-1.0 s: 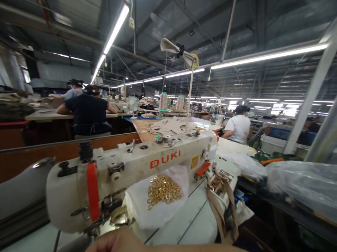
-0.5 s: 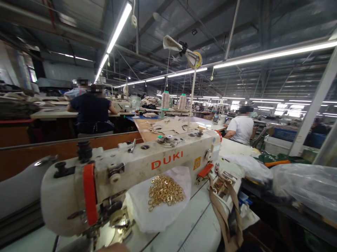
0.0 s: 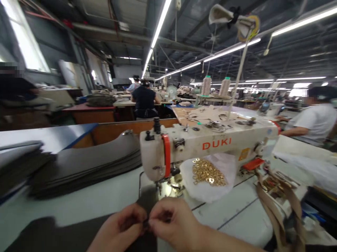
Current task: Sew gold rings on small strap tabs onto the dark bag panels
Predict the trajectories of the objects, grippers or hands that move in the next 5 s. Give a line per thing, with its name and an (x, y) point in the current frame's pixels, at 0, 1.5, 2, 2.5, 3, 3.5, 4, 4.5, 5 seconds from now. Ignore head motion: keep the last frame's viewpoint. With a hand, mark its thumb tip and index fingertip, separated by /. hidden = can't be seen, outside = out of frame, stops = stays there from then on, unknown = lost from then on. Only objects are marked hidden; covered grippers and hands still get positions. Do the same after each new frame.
dark bag panel: (84, 237) outside outside outside outside outside outside outside outside
small dark strap tab: (148, 225) (155, 221) (151, 217) (153, 218) (154, 216) (159, 219) (157, 215) (157, 215) (154, 216)
right hand: (148, 229)/(149, 230) (162, 224)/(159, 229) (157, 217)/(154, 222) (155, 213)/(154, 221) (159, 221)/(159, 225) (168, 241)/(165, 238) (156, 251)/(156, 248) outside (156, 245)/(151, 234)

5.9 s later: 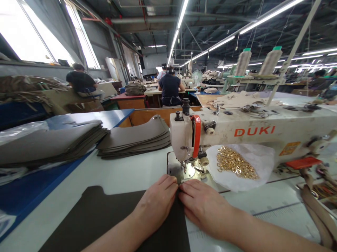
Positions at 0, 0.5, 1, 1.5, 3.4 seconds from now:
dark bag panel: (115, 217) (118, 215) (134, 188) (134, 184) (139, 178)
left hand: (175, 190)/(181, 194) (175, 191)/(183, 191) (183, 173)/(188, 176) (183, 171)/(188, 172) (180, 177)/(185, 173)
right hand: (182, 206)/(179, 202) (183, 204)/(180, 200) (189, 188)/(187, 186) (190, 183)/(187, 182) (187, 186)/(188, 187)

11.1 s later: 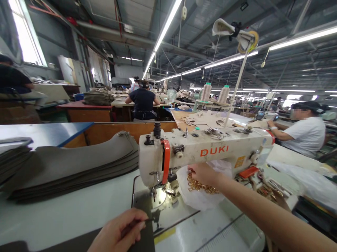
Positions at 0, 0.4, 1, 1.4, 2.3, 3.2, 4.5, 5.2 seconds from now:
gold ring: hidden hidden hidden (154, 223) (147, 226) (147, 232) (145, 230) (140, 235)
small dark strap tab: hidden (149, 221) (149, 222) (147, 227) (145, 228) (143, 231) (140, 235) (145, 236)
right hand: (188, 175)/(188, 172) (194, 176)/(192, 178) (197, 176)/(192, 180) (162, 228)/(153, 225) (155, 226)/(146, 224) (155, 227)/(143, 234) (145, 231)/(150, 227) (140, 250)/(144, 236)

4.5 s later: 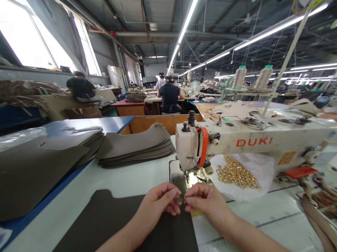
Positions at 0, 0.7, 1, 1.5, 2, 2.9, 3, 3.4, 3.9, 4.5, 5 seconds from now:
dark bag panel: (116, 220) (116, 220) (116, 220) (116, 220) (116, 220) (124, 216) (123, 219) (122, 227) (126, 232) (128, 223) (127, 219)
small dark strap tab: (180, 202) (183, 204) (182, 199) (184, 197) (182, 198) (191, 202) (191, 201) (185, 194) (187, 197) (188, 195) (191, 195)
left hand: (182, 193)/(180, 198) (176, 206)/(177, 204) (179, 206)/(175, 204) (183, 204)/(177, 199) (177, 203)/(176, 201) (170, 200)/(177, 190) (171, 203)/(178, 192) (177, 204)/(184, 199) (184, 197)/(187, 203) stops
right hand: (184, 200)/(186, 199) (180, 213)/(183, 204) (186, 204)/(186, 207) (185, 202)/(188, 204) (185, 202)/(184, 199) (195, 204)/(195, 207) (194, 203)/(194, 205) (185, 198)/(187, 200) (188, 196)/(189, 202) (194, 202)/(192, 206) (206, 227)/(198, 221)

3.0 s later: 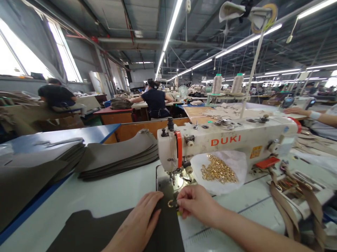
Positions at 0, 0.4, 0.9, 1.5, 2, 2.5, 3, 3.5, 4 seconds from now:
dark bag panel: (105, 231) (103, 238) (108, 243) (111, 233) (110, 230) (112, 223) (113, 223) (113, 224) (111, 228)
gold ring: (171, 204) (166, 198) hidden hidden hidden hidden hidden hidden hidden
small dark strap tab: (175, 203) (171, 197) (172, 200) (173, 197) stops
left hand: (156, 209)/(164, 197) (161, 208)/(168, 202) (168, 200)/(172, 206) (167, 200)/(171, 207) (168, 201)/(171, 208) (167, 198)/(172, 205) (169, 198)/(174, 205) (171, 199)/(174, 204) (169, 201)/(175, 203)
right hand: (179, 204)/(178, 206) (170, 201)/(172, 203) (174, 199)/(174, 204) (178, 204)/(177, 208) (189, 225)/(182, 221) (176, 226)/(176, 223) (176, 227)/(173, 225) (177, 226)/(173, 224) (177, 222)/(172, 213)

